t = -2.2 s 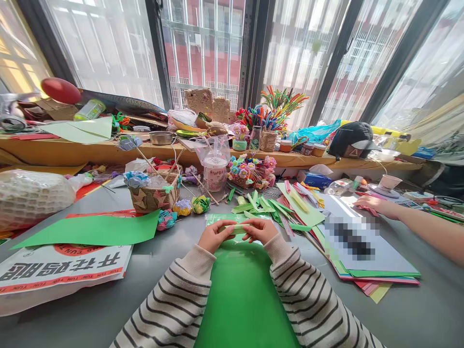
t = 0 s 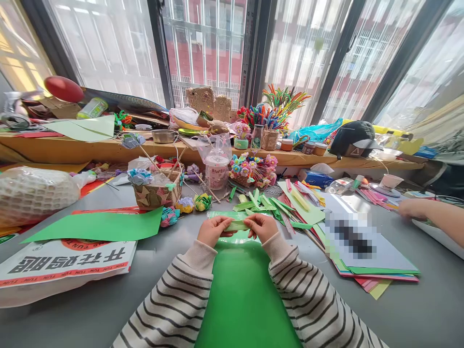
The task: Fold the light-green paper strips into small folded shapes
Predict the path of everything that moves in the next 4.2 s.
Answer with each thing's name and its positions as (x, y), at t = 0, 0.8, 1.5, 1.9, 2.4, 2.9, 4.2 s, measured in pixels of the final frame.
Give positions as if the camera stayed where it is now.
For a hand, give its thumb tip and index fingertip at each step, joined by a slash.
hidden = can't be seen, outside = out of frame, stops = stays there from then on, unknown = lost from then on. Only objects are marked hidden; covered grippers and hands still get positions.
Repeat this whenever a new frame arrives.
light-green folded paper strip: (238, 225) (239, 237) (241, 240) (237, 228) (237, 235) (243, 229) (243, 237)
left hand: (235, 220)/(233, 222) (241, 227)/(231, 212) (245, 235)/(238, 217) (239, 226)/(231, 213) (235, 220)/(232, 221) (234, 223)/(232, 220) (238, 224)/(236, 221)
right hand: (244, 221)/(244, 225) (240, 224)/(244, 230) (242, 222)/(243, 228) (236, 233)/(243, 233) (234, 235)/(240, 232) (245, 221)/(245, 226) (243, 222)/(244, 228)

